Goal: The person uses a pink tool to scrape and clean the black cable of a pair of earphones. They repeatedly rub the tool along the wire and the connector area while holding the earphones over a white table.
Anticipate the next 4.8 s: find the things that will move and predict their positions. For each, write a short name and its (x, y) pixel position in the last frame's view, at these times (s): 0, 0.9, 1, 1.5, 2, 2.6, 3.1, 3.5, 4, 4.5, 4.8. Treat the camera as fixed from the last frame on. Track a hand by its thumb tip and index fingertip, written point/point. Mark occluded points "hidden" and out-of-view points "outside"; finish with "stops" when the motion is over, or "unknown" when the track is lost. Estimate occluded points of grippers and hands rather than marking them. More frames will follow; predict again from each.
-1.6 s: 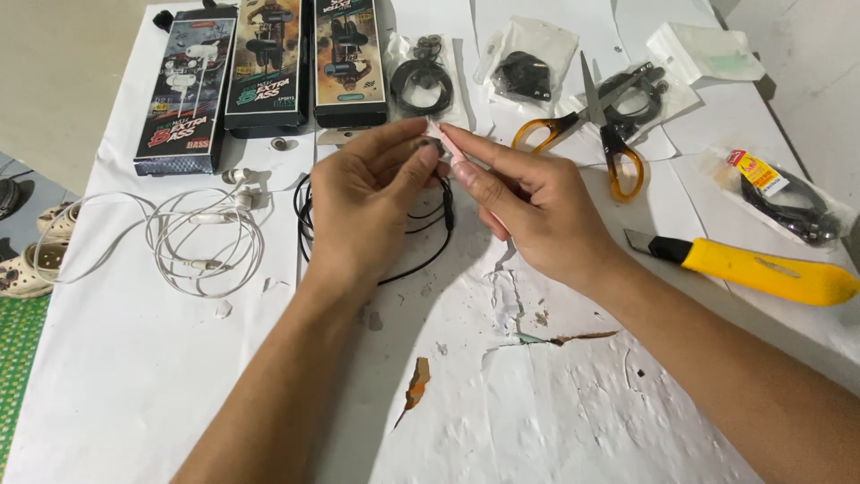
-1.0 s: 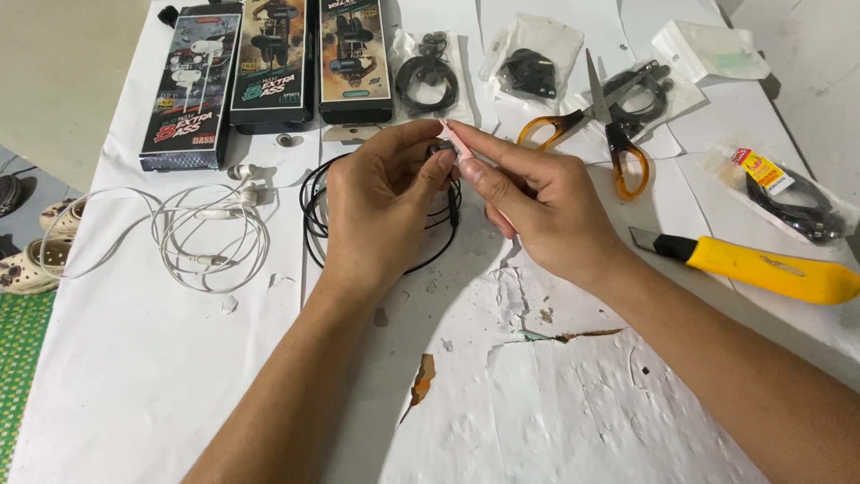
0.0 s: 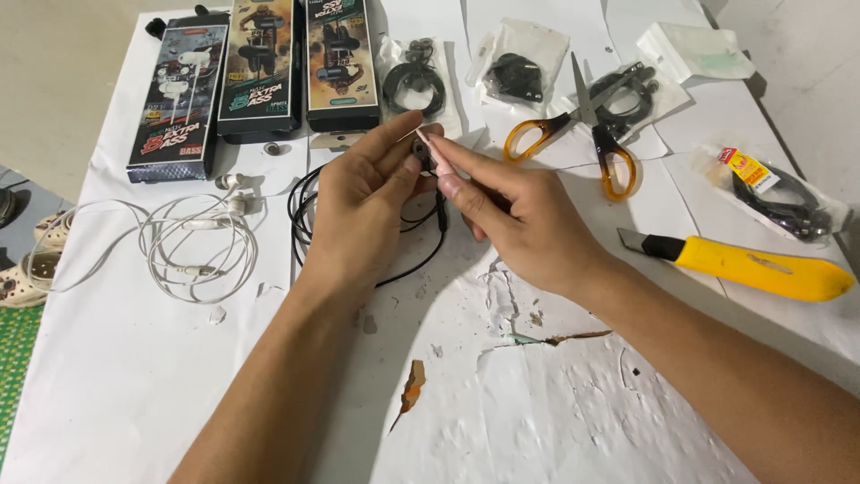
pink cleaning tool: (439, 161) (442, 167) (443, 167) (444, 170) (448, 171) (449, 169) (451, 167) (450, 167) (448, 158) (447, 154) (440, 138)
left hand: (416, 158)/(420, 114) (419, 146)/(424, 122) (417, 148)/(412, 115) (426, 151)/(422, 120) (434, 155)/(429, 133) (435, 154)/(432, 137) (435, 152)/(434, 135) (433, 148)/(432, 134) (433, 143)/(445, 151) (437, 151)/(449, 147) (441, 152)/(449, 177)
right hand: (447, 187)/(430, 135) (446, 193)/(434, 145) (447, 192)/(438, 143) (444, 193)/(432, 144) (448, 190)/(434, 148) (451, 188)/(434, 146) (450, 187)/(436, 146) (449, 184)/(434, 143) (454, 174)/(431, 134) (457, 178)/(435, 130) (458, 168)/(432, 124)

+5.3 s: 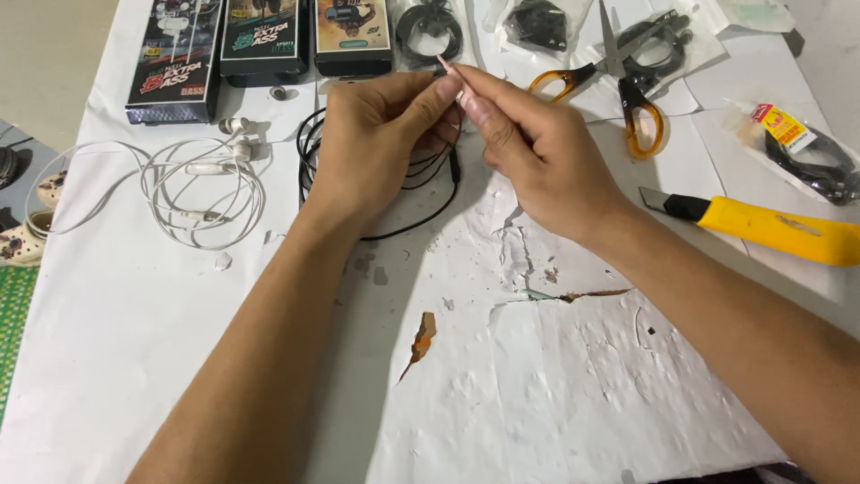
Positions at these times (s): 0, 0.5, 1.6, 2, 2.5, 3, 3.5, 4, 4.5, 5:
left hand: (454, 81)/(463, 109) (450, 80)/(460, 110) (458, 91)/(476, 96) (459, 92)/(476, 91) (459, 92)/(475, 97) (460, 93)/(479, 99) (462, 92)/(478, 106) (456, 81)/(471, 104) (454, 84)/(468, 94) (461, 86)/(467, 112)

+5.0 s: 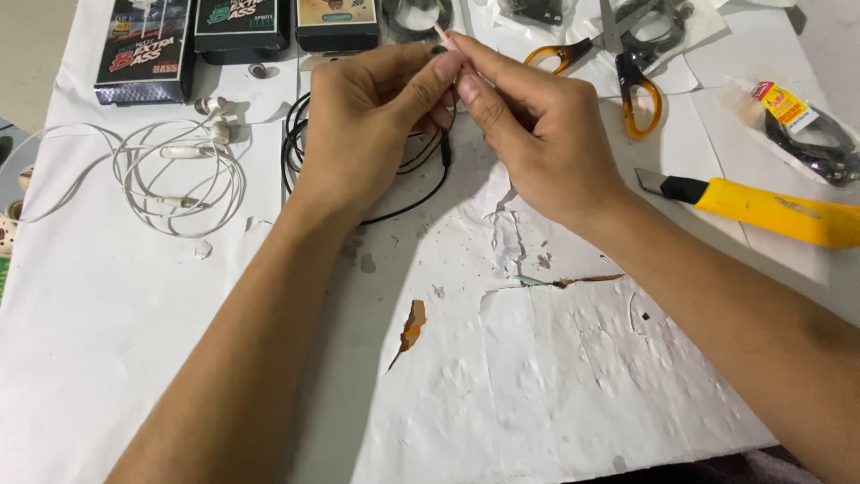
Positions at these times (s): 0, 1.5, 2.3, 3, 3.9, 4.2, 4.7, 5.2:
pink cleaning tool: (456, 54) (457, 65) (464, 72) (458, 81) stops
black wired earphones: (422, 153) (420, 147) (420, 144) (403, 140) (410, 144) (410, 148) (413, 148) (418, 151)
left hand: (452, 58)/(460, 87) (448, 49)/(453, 87) (445, 50)/(458, 25) (430, 35)/(431, 98) (438, 52)/(439, 91) (439, 53)/(452, 77) (435, 49)/(447, 79) (440, 52)/(459, 69)
right hand: (465, 88)/(451, 34) (461, 88)/(442, 34) (461, 97)/(448, 21) (462, 101)/(436, 49) (459, 101)/(440, 45) stops

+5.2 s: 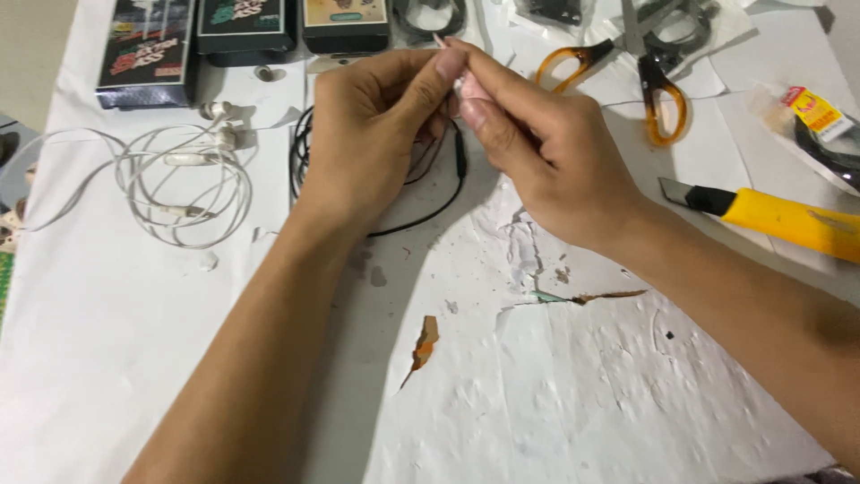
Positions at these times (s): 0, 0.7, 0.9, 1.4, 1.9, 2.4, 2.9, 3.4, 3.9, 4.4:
left hand: (456, 58)/(474, 75) (450, 51)/(464, 88) (458, 65)/(473, 76) (453, 60)/(464, 92) (455, 56)/(464, 101) (459, 59)/(461, 109) (464, 59)/(460, 116) (459, 56)/(464, 107) stops

